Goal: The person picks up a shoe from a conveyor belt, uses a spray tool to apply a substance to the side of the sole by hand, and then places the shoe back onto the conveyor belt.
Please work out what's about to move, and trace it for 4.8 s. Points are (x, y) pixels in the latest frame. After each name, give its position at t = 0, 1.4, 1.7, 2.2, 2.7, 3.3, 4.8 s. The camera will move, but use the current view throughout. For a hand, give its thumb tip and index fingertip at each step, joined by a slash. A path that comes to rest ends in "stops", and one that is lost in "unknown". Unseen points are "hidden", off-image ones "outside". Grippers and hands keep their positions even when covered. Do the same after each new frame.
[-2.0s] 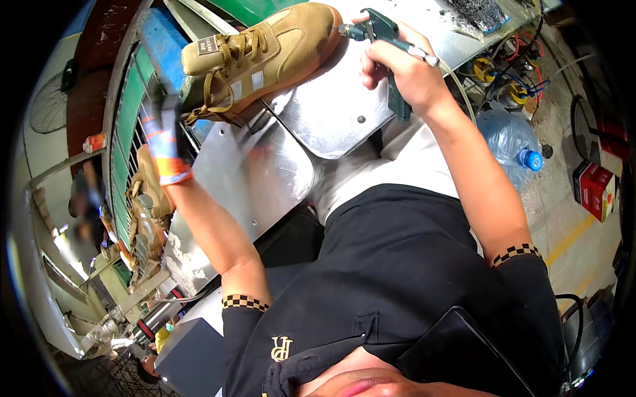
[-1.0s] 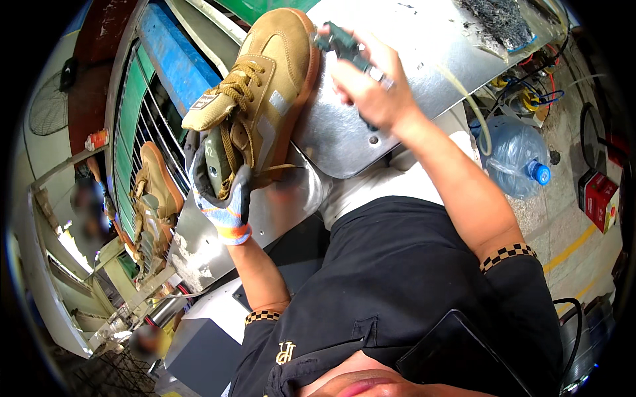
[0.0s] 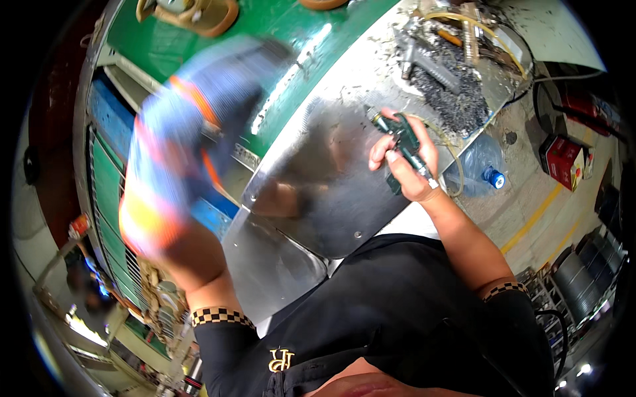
dark green spray gun: (402, 139) (378, 119) (393, 118) (397, 123) (386, 112) (461, 118) (339, 262)
tan sneaker with gum sole: (191, 291) (191, 291) (191, 291) (170, 266) (289, 317) (352, 394) (289, 330)
left hand: (257, 96)/(279, 57) (414, 342)/(421, 310) (172, 253)/(146, 255) (160, 263)/(153, 265) (293, 310)/(282, 302) (241, 354)/(213, 360) (153, 305)/(132, 263)
right hand: (391, 149)/(389, 113) (367, 132)/(356, 101) (376, 130)/(366, 96) (386, 133)/(378, 95) (372, 123)/(365, 87) (447, 127)/(450, 93) (339, 268)/(313, 262)

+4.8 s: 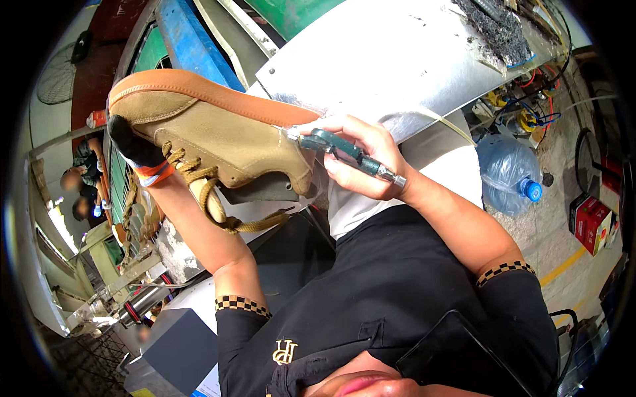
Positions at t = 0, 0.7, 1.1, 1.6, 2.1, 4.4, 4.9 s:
dark green spray gun: (340, 149) (317, 134) (310, 160) (327, 160) (398, 154) (451, 41) (453, 44)
tan sneaker with gum sole: (214, 139) (234, 156) (249, 184) (264, 165) (275, 168) (240, 31) outside
left hand: (110, 118)/(124, 83) (174, 199)/(184, 174) (235, 248)/(256, 235) (264, 235)/(313, 220) (311, 188)/(385, 187) (207, 53)/(201, 34) outside
right hand: (336, 162)/(306, 130) (311, 149)/(300, 122) (301, 172)/(295, 138) (321, 176)/(304, 148) (390, 175)/(362, 145) (436, 42)/(429, 16) (438, 46)/(434, 19)

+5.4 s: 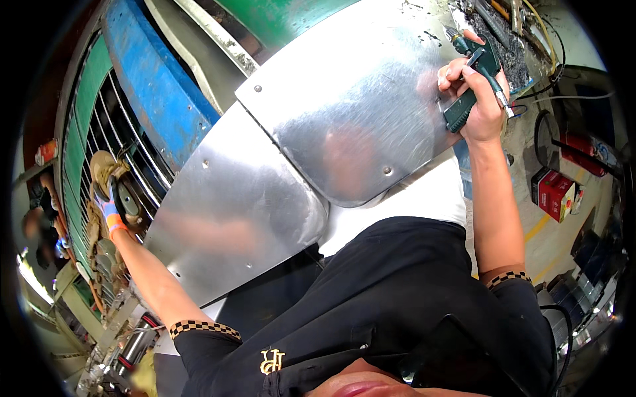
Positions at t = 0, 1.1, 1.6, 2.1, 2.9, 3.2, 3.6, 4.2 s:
dark green spray gun: (477, 69) (466, 66) (509, 90) (457, 253) (333, 192) (333, 179) (288, 172) (317, 206)
tan sneaker with gum sole: (111, 184) (242, 243) (217, 292) (237, 290) (185, 194) (185, 191) (195, 211) (245, 216)
left hand: (115, 173)/(95, 173) (275, 273)/(242, 243) (149, 362)/(102, 319) (107, 347)/(38, 248) (87, 208)/(76, 161) (115, 218)/(106, 190) (171, 275)/(166, 250) (273, 284)/(299, 252)
right hand: (472, 72)/(466, 38) (457, 68)/(451, 36) (500, 87)/(504, 60) (432, 271)/(423, 236) (328, 202)/(295, 173) (329, 198)/(299, 168) (283, 198)/(266, 167) (315, 226)/(290, 203)

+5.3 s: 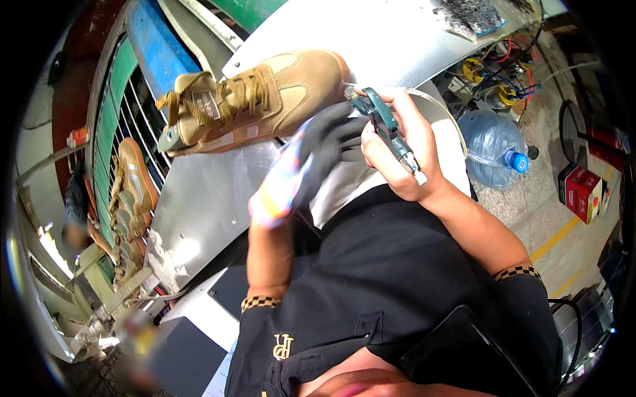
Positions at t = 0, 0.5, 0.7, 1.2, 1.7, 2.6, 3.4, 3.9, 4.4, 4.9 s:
dark green spray gun: (383, 119) (329, 23) (337, 53) (420, 14) (420, 17) (423, 8) (476, 28) (382, 80) (219, 103) (292, 123)
tan sneaker with gum sole: (256, 102) (251, 116) (251, 122) (210, 100) outside hidden hidden hidden hidden hidden
tan sneaker with gum sole: (134, 174) (134, 174) (134, 174) (134, 174) (134, 171) (133, 166) (167, 223) (171, 181) (162, 147) (181, 139)
left hand: (300, 159)/(340, 112) (239, 183)/(198, 168) (245, 190)/(204, 181) (204, 160)/(169, 141) outside (149, 200)/(138, 197) (130, 212)/(110, 202) (79, 218)/(54, 156) (66, 152)/(73, 106) (84, 145)/(99, 111)
right hand: (369, 132)/(362, 96) (313, 37)/(293, 24) (318, 71)/(300, 50) (395, 29)/(391, 0) (401, 24)/outside (406, 10)/outside (457, 20)/outside (361, 109)/(327, 47) (220, 134)/(164, 98) (287, 142)/(257, 114)

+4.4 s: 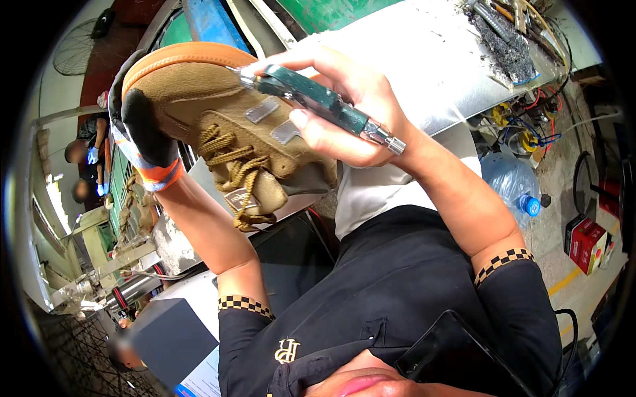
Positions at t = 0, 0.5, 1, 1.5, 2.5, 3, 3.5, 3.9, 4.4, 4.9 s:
dark green spray gun: (310, 97) (350, 134) (344, 126) (322, 147) (403, 155) (446, 125) (425, 118) (390, 56) (374, 126) (465, 54)
tan sneaker with gum sole: (224, 124) (229, 126) (231, 146) (252, 184) (294, 148) (318, 111) (320, 93) (292, 105) (296, 109) outside
left hand: (123, 96)/(136, 57) (131, 102)/(153, 75) (157, 156)/(175, 132) (232, 240)/(246, 229) (312, 189)/(376, 193) (353, 108)/(437, 131) (203, 160)/(204, 106) (256, 159)/(234, 148) (268, 172)/(237, 147) outside
right hand: (302, 124)/(260, 76) (343, 149)/(320, 118) (334, 141)/(317, 118) (312, 157)/(304, 133) (398, 173)/(377, 154) (432, 142)/(424, 118) (412, 130)/(399, 100) (376, 61)/(361, 45) (373, 127)/(362, 98) (451, 55)/(451, 33)

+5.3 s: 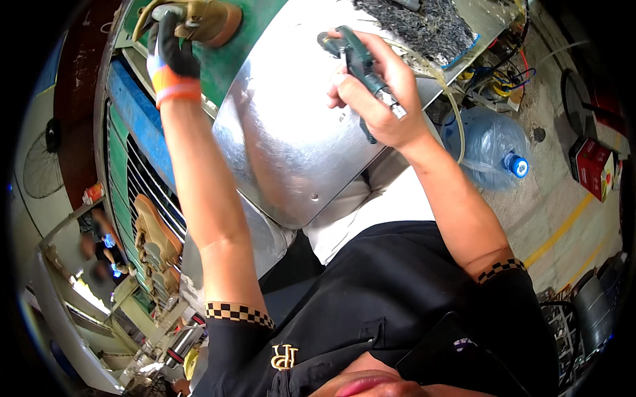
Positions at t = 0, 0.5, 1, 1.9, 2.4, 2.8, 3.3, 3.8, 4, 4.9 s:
dark green spray gun: (358, 65) (382, 59) (374, 51) (358, 61) (372, 58) (341, 164) (197, 270) (271, 230) (283, 218) (272, 231)
tan sneaker with gum sole: (194, 22) hidden hidden (212, 54) (212, 54) hidden hidden hidden hidden hidden
tan sneaker with gum sole: (154, 226) (158, 224) (156, 226) (225, 261) (190, 295) (196, 279) (170, 261) (191, 232) (197, 229) (247, 242)
left hand: (185, 33)/(176, 23) (139, 238)/(131, 246) (144, 236)/(141, 241) (246, 281)/(210, 264) (169, 300)/(138, 306) (137, 325)/(108, 287) (112, 279)/(94, 240) (111, 250)/(114, 215) (125, 252)/(131, 222) (245, 297)/(258, 278)
right hand: (339, 78)/(330, 41) (355, 61)/(351, 22) (353, 54)/(348, 19) (342, 73)/(328, 37) (352, 69)/(345, 32) (327, 179)/(303, 138) (202, 282)/(156, 271) (269, 240)/(234, 224) (282, 235)/(253, 215) (267, 245)/(255, 217)

